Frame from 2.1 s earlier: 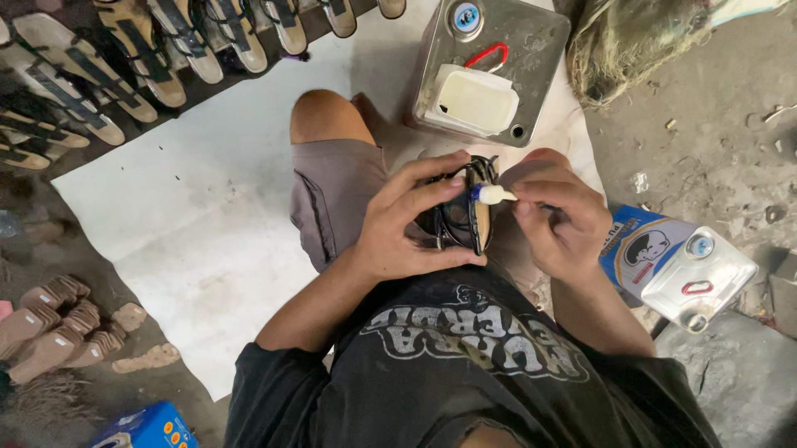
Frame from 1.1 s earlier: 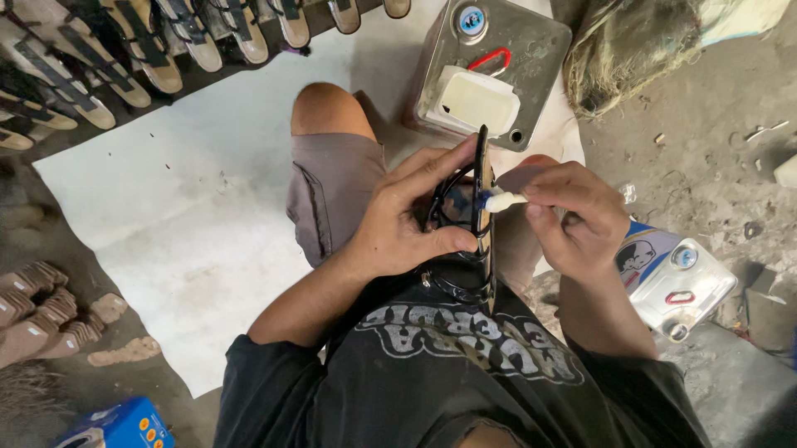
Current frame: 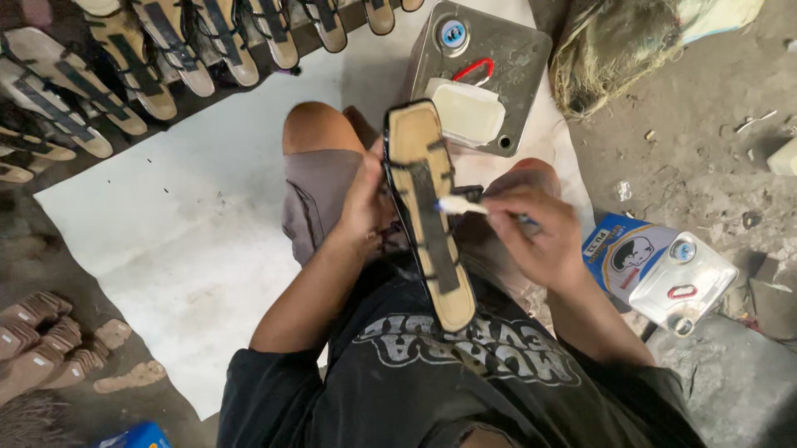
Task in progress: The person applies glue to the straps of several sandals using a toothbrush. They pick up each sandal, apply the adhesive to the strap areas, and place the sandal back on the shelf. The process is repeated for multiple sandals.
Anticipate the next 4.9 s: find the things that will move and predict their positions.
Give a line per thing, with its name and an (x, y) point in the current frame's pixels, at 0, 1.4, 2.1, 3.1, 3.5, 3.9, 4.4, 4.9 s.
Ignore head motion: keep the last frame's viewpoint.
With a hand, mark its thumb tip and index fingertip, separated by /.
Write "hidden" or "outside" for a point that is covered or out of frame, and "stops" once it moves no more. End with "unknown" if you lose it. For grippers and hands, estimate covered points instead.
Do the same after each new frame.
black strappy sandal with tan sole: (428, 217) (461, 210) (457, 208) (452, 205) (444, 202) (447, 132) (470, 101) (448, 119)
white and blue toothbrush: (484, 209) (502, 185) (499, 195) (504, 223) (488, 195) (545, 208) (517, 192) (516, 185)
left hand: (367, 157)/(415, 131) (450, 197)/(432, 119) (436, 191)/(420, 114) (419, 181)/(409, 106) (389, 170)/(414, 95) (381, 103)/(388, 47) (410, 136)/(454, 74) (413, 114)/(440, 87)
right hand: (497, 207)/(494, 195) (512, 186)/(512, 177) (509, 196)/(509, 188) (514, 218)/(515, 213) (500, 201)/(502, 192) (506, 222)/(490, 200) (483, 198)/(483, 176) (511, 192)/(503, 177)

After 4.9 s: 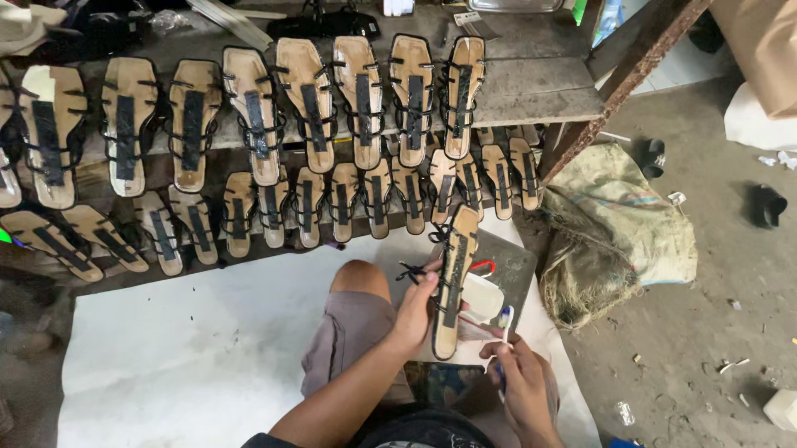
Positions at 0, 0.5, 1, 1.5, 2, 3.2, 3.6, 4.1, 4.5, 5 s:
black strappy sandal with tan sole: (456, 280) (418, 290) (434, 289) (464, 302) (455, 292) (448, 286) (446, 284) (448, 285) (444, 280) (477, 292)
white and blue toothbrush: (504, 342) (500, 296) (503, 314) (496, 307) (478, 337) (473, 351) (477, 344) (473, 350) (467, 365) (526, 346)
left hand: (433, 272)/(452, 259) (391, 293)/(411, 283) (406, 294)/(425, 280) (441, 310)/(457, 294) (436, 300)/(452, 282) (431, 295)/(442, 274) (428, 294)/(439, 272) (429, 292)/(441, 272) (421, 287)/(434, 266) (476, 344)/(467, 307)
right hand: (501, 347)/(494, 335) (507, 305)/(503, 298) (512, 321)/(506, 315) (500, 314)/(501, 306) (485, 335)/(486, 329) (479, 350)/(483, 346) (487, 346)/(487, 341) (480, 352)/(481, 345) (475, 362)/(477, 357) (503, 321)/(517, 316)

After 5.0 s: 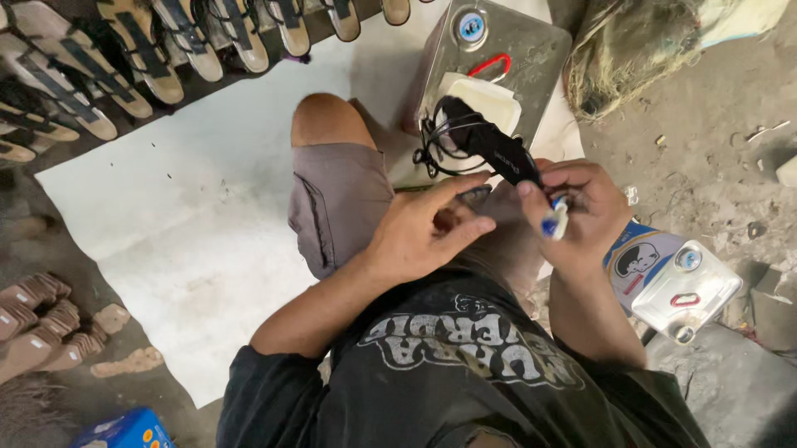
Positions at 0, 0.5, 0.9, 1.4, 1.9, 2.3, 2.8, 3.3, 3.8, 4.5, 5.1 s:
black strappy sandal with tan sole: (492, 146) (470, 148) (450, 141) (446, 135) (454, 143) (465, 155) (465, 157) (491, 184) (494, 199) (482, 203) (477, 204)
white and blue toothbrush: (557, 217) (561, 134) (521, 116) (533, 157) (508, 214) (504, 214) (506, 225) (532, 152) (534, 159) (532, 166) (532, 167)
left hand: (489, 223)/(478, 168) (473, 183)/(453, 137) (452, 169)/(432, 140) (446, 170)/(435, 145) (448, 191)/(444, 196) (457, 196)/(458, 199) (455, 187)/(453, 167) (476, 206)/(488, 154) (480, 201)/(487, 131) (469, 187)/(473, 109) (465, 185)/(468, 106)
right hand: (527, 184)/(548, 175) (564, 143)/(569, 131) (525, 123)/(520, 116) (542, 162)/(537, 154) (519, 223)/(516, 209) (513, 219)/(515, 208) (516, 226)/(519, 218) (538, 165)/(545, 150) (542, 167)/(546, 154) (540, 171)/(544, 161) (541, 171)/(546, 162)

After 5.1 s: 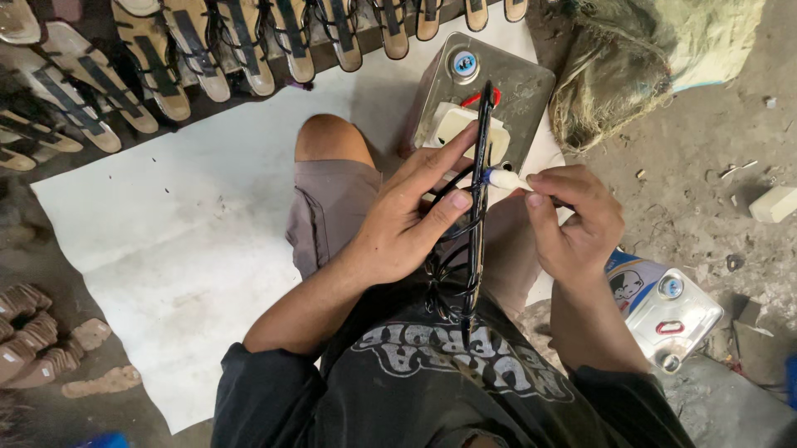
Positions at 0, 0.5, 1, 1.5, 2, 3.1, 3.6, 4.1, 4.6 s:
black strappy sandal with tan sole: (476, 214) (476, 203) (435, 189) (454, 193) (453, 201) (462, 200) (463, 186) (464, 184) (458, 179)
white and blue toothbrush: (526, 185) (519, 207) (512, 153) (515, 175) (518, 190) (503, 206) (508, 216) (509, 224) (511, 240)
left hand: (465, 197)/(468, 127) (459, 190)/(458, 121) (412, 156)/(439, 174) (428, 163)/(439, 142) (429, 173)/(436, 166) (447, 205)/(450, 202) (452, 204)/(453, 199) (451, 201)/(453, 197) (448, 192)/(454, 188)
right hand: (534, 189)/(537, 180) (530, 211)/(532, 205) (510, 156)/(506, 144) (530, 176)/(528, 166) (527, 192)/(525, 182) (509, 209)/(509, 197) (518, 218)/(520, 209) (519, 224)/(519, 216) (515, 240)/(520, 232)

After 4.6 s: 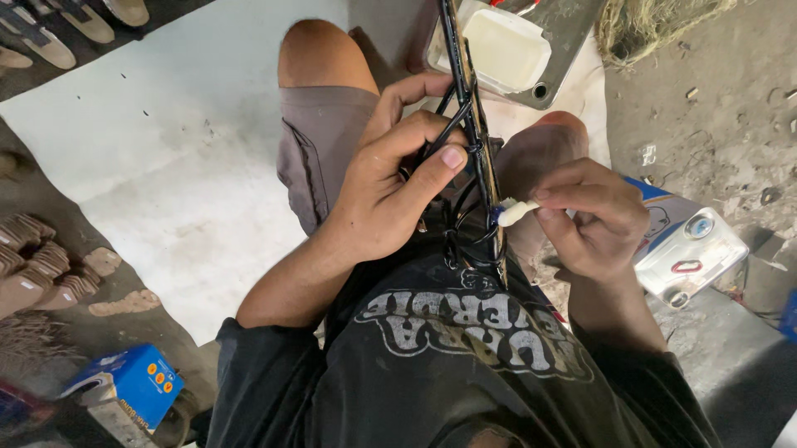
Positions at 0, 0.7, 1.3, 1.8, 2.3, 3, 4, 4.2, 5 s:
black strappy sandal with tan sole: (474, 137) (439, 147) (449, 151) (478, 128) (494, 97) (524, 88) (518, 76) (504, 78) (505, 87)
white and blue toothbrush: (534, 204) (541, 86) (558, 133) (554, 186) (582, 139) (620, 133) (553, 167) (544, 178) (548, 192)
left hand: (461, 156)/(468, 146) (409, 124)/(439, 80) (415, 148)/(441, 101) (440, 111)/(468, 55) (448, 75)/(479, 46) (454, 172)/(469, 114) (462, 203)/(482, 155) (464, 197)/(476, 152) (471, 201)/(479, 153)
right hand: (539, 203)/(547, 196) (543, 90)/(539, 80) (569, 144)/(563, 128) (554, 192)/(554, 179) (542, 151)/(538, 124) (567, 145)/(576, 132) (562, 170)/(569, 156) (554, 180)/(562, 171) (559, 186)/(566, 182)

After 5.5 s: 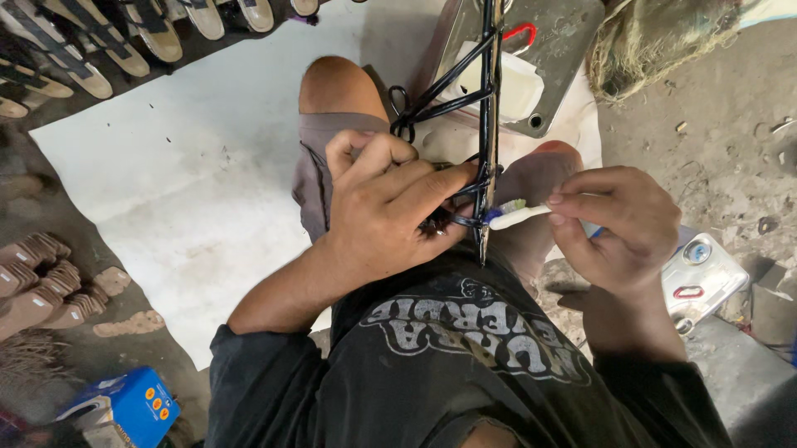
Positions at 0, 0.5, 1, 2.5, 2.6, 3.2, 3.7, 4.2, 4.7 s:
black strappy sandal with tan sole: (487, 122) (495, 120) (480, 167) outside outside outside outside outside outside
white and blue toothbrush: (544, 209) (540, 194) (792, 161) hidden hidden outside outside outside outside
left hand: (465, 210)/(469, 167) (462, 223)/(468, 176) (432, 209)/(447, 162) (467, 88)/(461, 59) stops
right hand: (549, 201)/(555, 199) (547, 192)/(552, 183) (666, 189)/(717, 166) outside outside outside outside outside outside

